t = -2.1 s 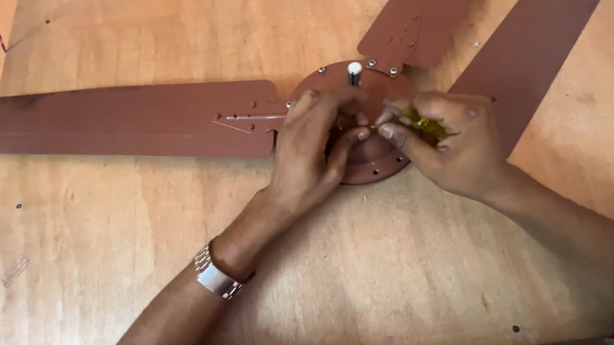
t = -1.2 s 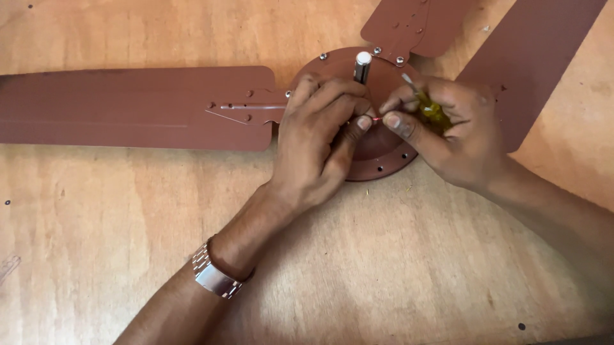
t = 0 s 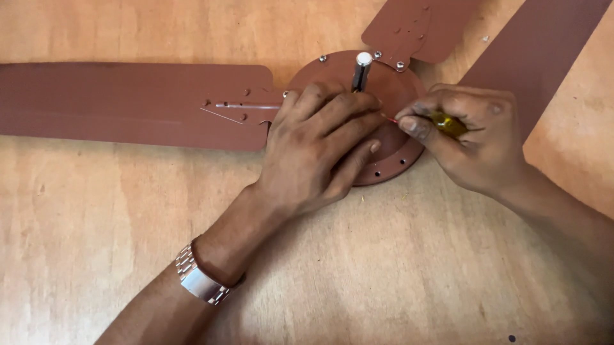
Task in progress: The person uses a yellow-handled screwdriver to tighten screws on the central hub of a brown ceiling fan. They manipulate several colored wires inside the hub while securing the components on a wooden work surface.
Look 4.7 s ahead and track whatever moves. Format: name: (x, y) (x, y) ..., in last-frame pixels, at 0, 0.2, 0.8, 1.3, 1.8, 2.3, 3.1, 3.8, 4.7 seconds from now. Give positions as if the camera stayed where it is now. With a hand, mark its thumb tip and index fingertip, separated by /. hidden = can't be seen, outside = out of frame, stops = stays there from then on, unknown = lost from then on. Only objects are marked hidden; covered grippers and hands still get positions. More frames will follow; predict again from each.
yellow-handled screwdriver: (446, 124) (446, 122) (427, 124) (464, 83) (490, 74) (459, 78) (458, 89) (452, 90) (454, 106)
thin colored fan wires: (389, 118) (394, 123) (388, 128) (390, 128) (391, 129) (391, 128) (391, 130) (389, 130) (385, 132)
left hand: (375, 142)/(378, 116) (377, 151)/(382, 119) (382, 167)/(383, 113) (387, 170)/(373, 122) (385, 204)/(378, 120) (380, 200)/(386, 116) (379, 197)/(380, 120) (379, 197)/(383, 119) (373, 197)/(377, 128)
right hand: (404, 118)/(406, 116) (405, 117)/(406, 112) (401, 132)/(415, 136) (472, 95)/(453, 83) (458, 100)/(437, 86) (434, 100)/(427, 79) (436, 106)/(461, 49) (430, 105)/(476, 32) (419, 121)/(452, 94)

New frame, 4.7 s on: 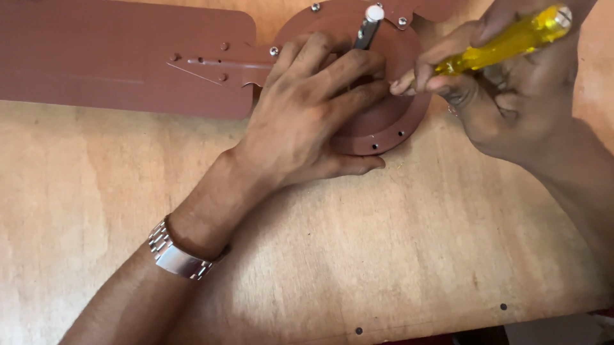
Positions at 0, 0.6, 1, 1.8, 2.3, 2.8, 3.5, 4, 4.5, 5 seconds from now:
yellow-handled screwdriver: (482, 57) (480, 44) (501, 28) (492, 33) (484, 37) (473, 28) (602, 14) (456, 89) (454, 71) (455, 66)
thin colored fan wires: (390, 94) (384, 94) (394, 96) (396, 93) (396, 93) (399, 95) (390, 93) (400, 88) (393, 79) (391, 81)
left hand: (373, 169)/(381, 90) (371, 173)/(373, 103) (367, 173)/(388, 96) (369, 169)/(384, 85) (371, 171)/(387, 84) (368, 167)/(389, 89) (349, 170)/(380, 88) (366, 168)/(388, 81) (375, 83)/(381, 70) (376, 85)/(382, 78)
right hand: (435, 78)/(483, 40) (435, 69)/(466, 32) (483, 43)/(477, 32) (462, 52)/(449, 48) (447, 56)/(445, 39) (447, 37)/outside (439, 96)/(447, 64) (422, 96)/(415, 79) (406, 80)/(404, 76) (405, 78)/(401, 69)

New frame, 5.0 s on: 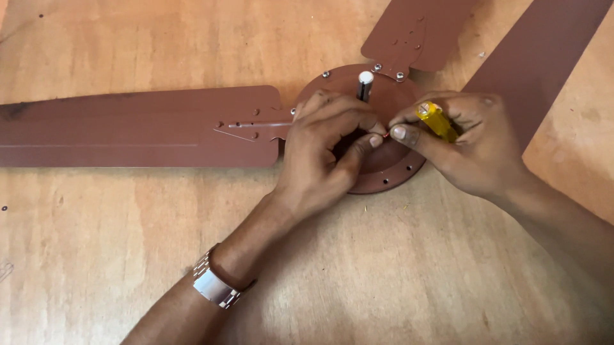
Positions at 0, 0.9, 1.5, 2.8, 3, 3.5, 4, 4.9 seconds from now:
yellow-handled screwdriver: (437, 122) (429, 170) (419, 158) (426, 173) (422, 172) (437, 161) (485, 116) (414, 149)
thin colored fan wires: (386, 135) (381, 138) (383, 139) (380, 136) (381, 137) (386, 138) (368, 117) (360, 107)
left hand: (373, 139)/(377, 134) (371, 137)/(373, 132) (371, 139)/(373, 135) (372, 137)/(370, 130) (370, 138)/(371, 130) (370, 137)/(373, 130) (355, 120)/(355, 120) (350, 115)/(359, 103)
right hand: (397, 132)/(394, 125) (384, 140)/(391, 133) (384, 141)/(397, 130) (377, 145)/(388, 138) (383, 146)/(394, 137) (385, 145)/(397, 132) (495, 112)/(483, 105) (397, 143)/(388, 115)

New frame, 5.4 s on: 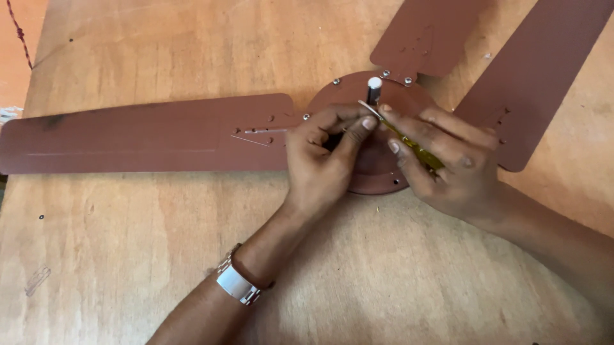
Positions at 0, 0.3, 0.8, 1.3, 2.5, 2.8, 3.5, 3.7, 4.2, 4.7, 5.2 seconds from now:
yellow-handled screwdriver: (413, 146) (423, 154) (422, 153) (421, 152) (416, 154) (418, 155) (413, 154) (412, 152) (462, 105) (419, 121) (428, 116)
thin colored fan wires: (370, 112) (366, 106) (366, 104) (363, 104) (364, 108) (366, 107) (366, 107) (370, 117) (383, 120) (387, 134) (398, 130)
left hand: (367, 123)/(371, 112) (357, 115)/(363, 99) (360, 117)/(363, 102) (362, 117)/(365, 103) (362, 116)/(365, 104) (364, 115)/(367, 102) (361, 117)/(362, 102) (364, 123)/(369, 110) (375, 131)/(380, 122) (375, 143)/(381, 134) (379, 148)/(385, 134)
right hand: (395, 139)/(383, 110) (401, 142)/(388, 117) (402, 141)/(386, 116) (403, 140)/(386, 112) (398, 137)/(381, 113) (397, 137)/(384, 112) (392, 136)/(380, 111) (389, 131)/(376, 106) (454, 110)/(467, 92) (395, 133)/(395, 124) (406, 129)/(408, 119)

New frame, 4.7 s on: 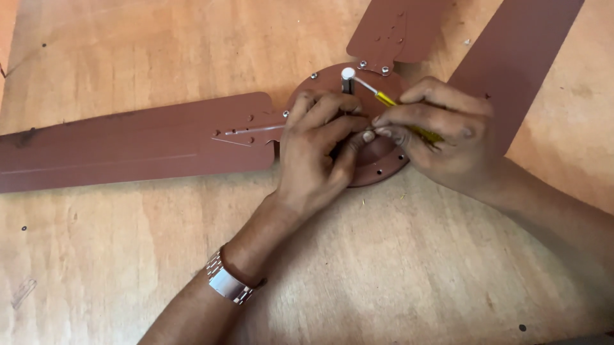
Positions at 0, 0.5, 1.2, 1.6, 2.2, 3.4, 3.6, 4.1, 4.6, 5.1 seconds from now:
yellow-handled screwdriver: (403, 113) (412, 109) (449, 68) (482, 35) (461, 34) (431, 68) (431, 66) (421, 72) (428, 65) (428, 66)
thin colored fan wires: (371, 127) (382, 123) stops
left hand: (359, 137)/(365, 127) (363, 142)/(369, 128) (393, 199)/(375, 119) stops
right hand: (379, 127)/(378, 117) (390, 122)/(392, 112) (423, 98)/(432, 43) (474, 55)/(464, 48) (466, 47)/(456, 58) (403, 95)/(414, 74) (403, 93)/(418, 72) (399, 96)/(409, 74) (405, 90)/(416, 72) (404, 92)/(416, 68)

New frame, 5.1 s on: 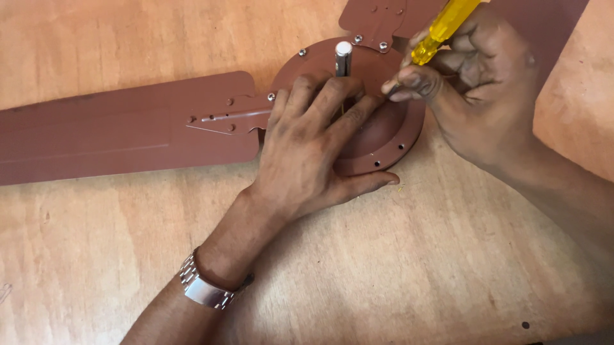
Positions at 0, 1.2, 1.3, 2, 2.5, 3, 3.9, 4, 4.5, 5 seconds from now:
yellow-handled screwdriver: (435, 38) (430, 44) (429, 44) (431, 40) (453, 11) (439, 47) (433, 41) (444, 27) (442, 51) (441, 51)
thin colored fan wires: (381, 101) (384, 103) (384, 102) (365, 112) (365, 112) (365, 112) (377, 107) stops
left hand: (392, 187)/(370, 99) (389, 185)/(374, 99) (387, 184)/(372, 100) (412, 116)/(383, 43) (460, 38)/outside (362, 112)/(379, 66) (372, 103)/(374, 67) (369, 102)/(367, 67) (375, 101)/(372, 68) (374, 100)/(372, 69)
right hand: (407, 69)/(421, 42) (401, 73)/(406, 54) (398, 73)/(401, 60) (402, 73)/(402, 63) (417, 76)/(416, 89) (401, 87)/(402, 80) (404, 73)/outside (419, 71)/outside (415, 67)/(573, 2) (409, 82)/(555, 0)

